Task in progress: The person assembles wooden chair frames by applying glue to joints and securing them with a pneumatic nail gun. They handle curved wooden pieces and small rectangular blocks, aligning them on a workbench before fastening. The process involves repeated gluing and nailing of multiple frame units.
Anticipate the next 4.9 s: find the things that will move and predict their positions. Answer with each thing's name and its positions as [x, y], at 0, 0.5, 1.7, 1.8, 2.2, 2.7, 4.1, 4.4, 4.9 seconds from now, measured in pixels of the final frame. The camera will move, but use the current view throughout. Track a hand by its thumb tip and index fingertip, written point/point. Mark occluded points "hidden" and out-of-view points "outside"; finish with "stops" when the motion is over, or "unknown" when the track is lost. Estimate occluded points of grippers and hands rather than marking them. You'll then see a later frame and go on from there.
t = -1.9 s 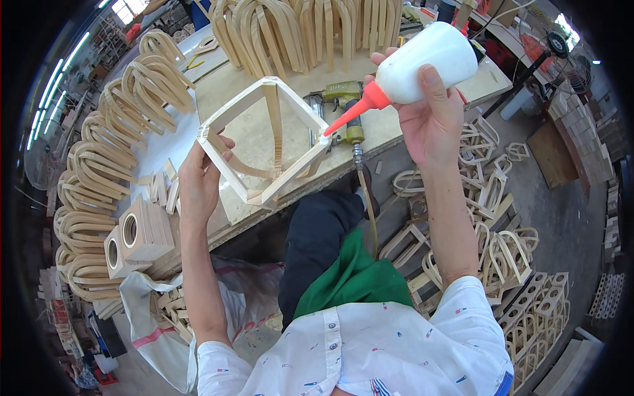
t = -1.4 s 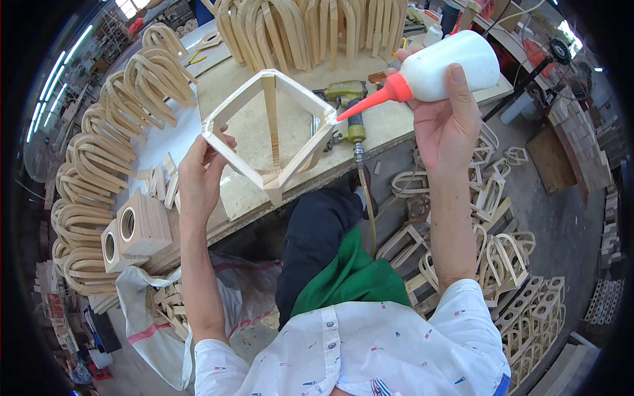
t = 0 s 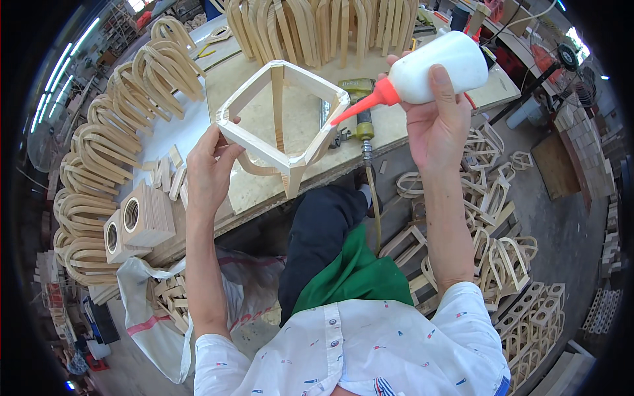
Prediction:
wooden frame with curved ribs: [283, 127] [292, 129] [264, 128] [264, 129] [258, 128] [262, 110] [259, 119] [254, 122] [255, 133]
white glue bottle with red nozzle: [434, 69] [397, 54] [419, 110] [414, 109] [397, 97] [409, 100] stops
square wooden plate with round hole: [132, 215] [132, 215] [132, 215] [132, 215] [132, 215] [132, 215] [131, 212] [113, 173] [228, 76]
left hand: [235, 146]/[234, 122] [251, 150]/[245, 126] [230, 157]/[222, 135] [229, 158]/[220, 137] [229, 158]/[219, 144] [247, 152]/[229, 134] [140, 208]/[134, 204] [127, 185]/[121, 166] [227, 115]/[246, 91]
right hand: [439, 67]/[430, 52] [407, 51]/[389, 33] [412, 108]/[417, 108] [407, 115]/[419, 110] [388, 104]/[396, 90] [300, 128]/[295, 112] [287, 119]/[289, 115] [286, 122]/[295, 121] [280, 125]/[289, 119]

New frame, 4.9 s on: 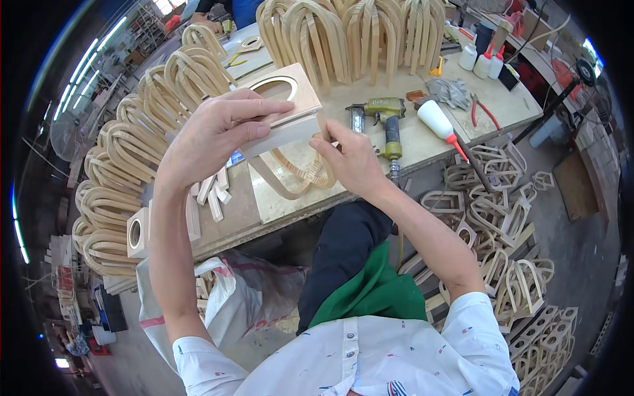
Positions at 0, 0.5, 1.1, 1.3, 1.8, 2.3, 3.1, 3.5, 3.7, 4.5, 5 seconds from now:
wooden frame with curved ribs: [290, 148] [290, 150] [295, 147] [293, 146] [295, 147] [296, 146] [307, 152] [301, 154] [303, 158] [302, 163] [306, 163]
square wooden plate with round hole: [270, 94] [282, 96] [285, 98] [288, 99] [290, 97] [292, 99] [281, 106] [265, 109] [259, 113] [254, 122] [257, 121]
green pneumatic nail gun: [381, 121] [381, 121] [381, 121] [381, 121] [381, 121] [381, 121] [381, 121] [375, 121] [392, 114] [365, 92] [354, 95]
left hand: [265, 129]/[284, 107] [269, 136]/[286, 112] [291, 130]/[292, 106] [291, 132]/[294, 108] [288, 135]/[293, 110] [296, 136]/[295, 114] [296, 137]/[298, 114] [297, 137]/[297, 116] [304, 137]/[302, 114] [307, 134]/[303, 116] [308, 136]/[303, 119]
right hand: [314, 142]/[322, 136] [312, 144]/[321, 140] [308, 148]/[320, 146] [307, 149]/[316, 142] [308, 152]/[314, 139] [306, 153]/[314, 143] [380, 102]/[386, 105] [379, 121]/[383, 124] [390, 115]/[393, 116] [370, 78]/[402, 83] [367, 85]/[400, 95]

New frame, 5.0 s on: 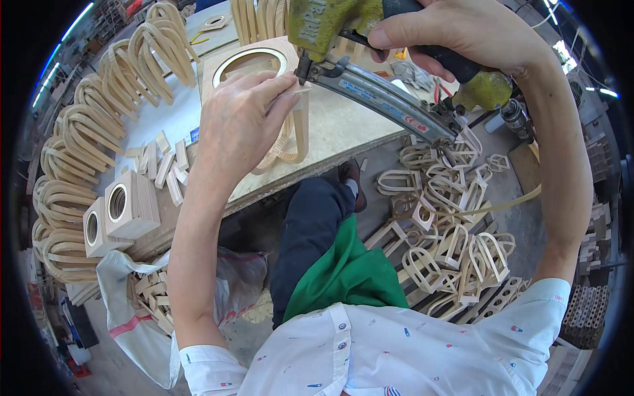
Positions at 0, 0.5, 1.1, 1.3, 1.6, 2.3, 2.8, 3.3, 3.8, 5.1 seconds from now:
wooden frame with curved ribs: [287, 125] [268, 117] [272, 115] [270, 116] [271, 118] [251, 110] [283, 100] [293, 103] [295, 105] [283, 105]
square wooden plate with round hole: [251, 69] [255, 67] [254, 65] [247, 67] [251, 67] [248, 64] [271, 57] [283, 59] [286, 60] [264, 64]
green pneumatic nail gun: [371, 45] [382, 32] [286, 26] [271, 34] [266, 38] [331, 20] [377, 26] [300, 28] stops
left hand: [293, 97]/[287, 80] [239, 125]/[227, 87] [247, 120]/[238, 86] [250, 119]/[236, 89] [252, 119]/[239, 90] [225, 110]/[178, 82] [269, 92]/[232, 69] [285, 100]/[245, 72] [286, 99]/[245, 70] [274, 106]/[229, 82]
right hand: [380, 40]/[403, 55] [387, 35]/[393, 38] [305, 32]/[316, 29] [291, 44]/[310, 40] [282, 38]/[339, 56] [350, 36]/[364, 35] [390, 33]/[398, 39] [320, 36]/[339, 38] [322, 40]/[338, 36] [334, 35]/[349, 38]

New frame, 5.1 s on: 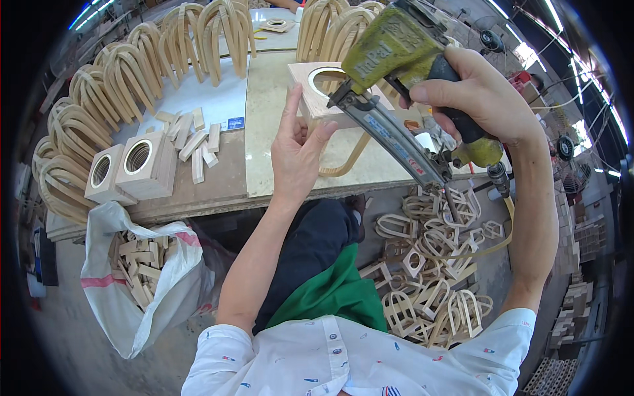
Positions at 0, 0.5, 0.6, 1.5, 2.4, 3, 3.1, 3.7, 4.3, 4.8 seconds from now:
wooden frame with curved ribs: [339, 127] [340, 130] [342, 131] [343, 131] [339, 123] [307, 114] [300, 121] [423, 160] [443, 309] [430, 343]
square wooden plate with round hole: [335, 85] [334, 87] [335, 87] [338, 88] [339, 77] [316, 65] [314, 67] [436, 117] [463, 296] [444, 342]
green pneumatic nail gun: [401, 77] [392, 78] [393, 78] [397, 80] [456, 93] [373, 130] stops
left hand: [333, 125]/[297, 88] [335, 128]/[299, 88] [335, 128]/[300, 89] [339, 130]/[303, 89] [335, 109]/[302, 77] [318, 83]/[287, 60] [306, 86]/[275, 65] [441, 174]/[430, 128] [392, 232]/[396, 231] [347, 220]/[347, 221]
right hand: [419, 91]/[421, 95] [404, 95]/[404, 85] [403, 94]/[405, 84] [408, 96]/[411, 89] [467, 88]/[468, 101] [382, 149]/[384, 136] [373, 143]/[374, 132] [394, 233]/[390, 208] [412, 319]/[411, 318] [414, 343]/[411, 343]

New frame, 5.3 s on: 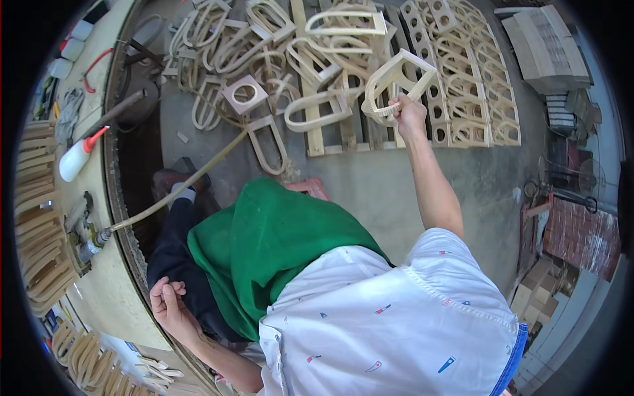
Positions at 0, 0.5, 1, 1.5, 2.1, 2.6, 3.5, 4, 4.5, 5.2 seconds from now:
wooden frame with curved ribs: [398, 87] [378, 156] [383, 116] [372, 113] [372, 113] hidden hidden hidden hidden hidden
square wooden plate with round hole: [416, 62] [390, 143] [402, 101] [383, 93] [383, 93] hidden hidden hidden hidden hidden
left hand: [165, 287]/[165, 279] [173, 282]/[173, 274] [179, 285]/[178, 278] [166, 295]/[162, 285] [187, 361]/[177, 354] [213, 354]/[188, 355] [216, 354]/[188, 365] [223, 346]/[192, 355] [222, 381]/[201, 379] [152, 355]/[152, 361]
right hand: [400, 94]/[396, 97] [376, 154]/[376, 156] [356, 141]/[357, 141] [335, 187]/[336, 188] [151, 324]/[146, 321] [209, 351]/[207, 351] [198, 339]/[199, 341] [213, 340]/[210, 344] [199, 337]/[199, 333] [191, 332]/[191, 331]

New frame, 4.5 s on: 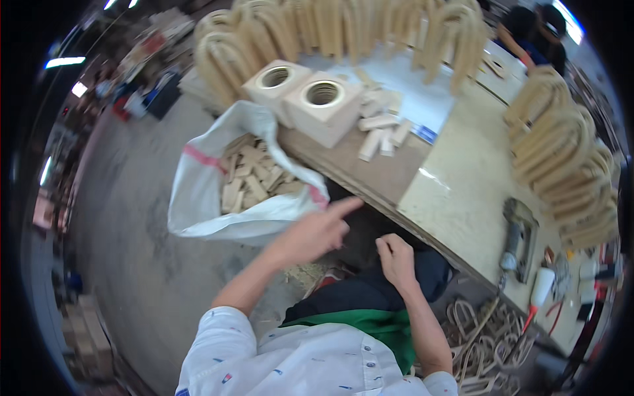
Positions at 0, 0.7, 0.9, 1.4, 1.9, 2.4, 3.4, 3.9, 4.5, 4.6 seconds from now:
small rectangular wooden block: [401, 133] [406, 127] [416, 131] [441, 196] [443, 193] [439, 200] [425, 207] [428, 211] stops
small rectangular wooden block: [377, 122] [377, 122] [377, 122] [392, 119] [442, 173] [458, 183] [442, 187] [448, 190] stops
small rectangular wooden block: [371, 145] [371, 145] [371, 145] [371, 145] [371, 145] [371, 145] [437, 177] [449, 183] stops
small rectangular wooden block: [386, 144] [386, 144] [386, 144] [386, 144] [386, 144] [386, 144] [386, 144] [397, 143] [392, 159] [397, 159]
left hand: [338, 230]/[356, 201] [401, 137]/[395, 124] [408, 140]/[400, 129] [380, 118]/[380, 112] [429, 171]/[434, 162] [428, 191]/[440, 180] [415, 188]/[421, 181] [402, 154]/[394, 141] [397, 167]/[389, 157] [401, 165]/[394, 157]
right hand: [380, 241]/[381, 242] [394, 248]/[392, 244] [417, 233]/[414, 229] [439, 198]/[434, 192] [442, 195]/[444, 186] [439, 203]/[443, 198] [426, 206]/[430, 197] [431, 208]/[432, 201] stops

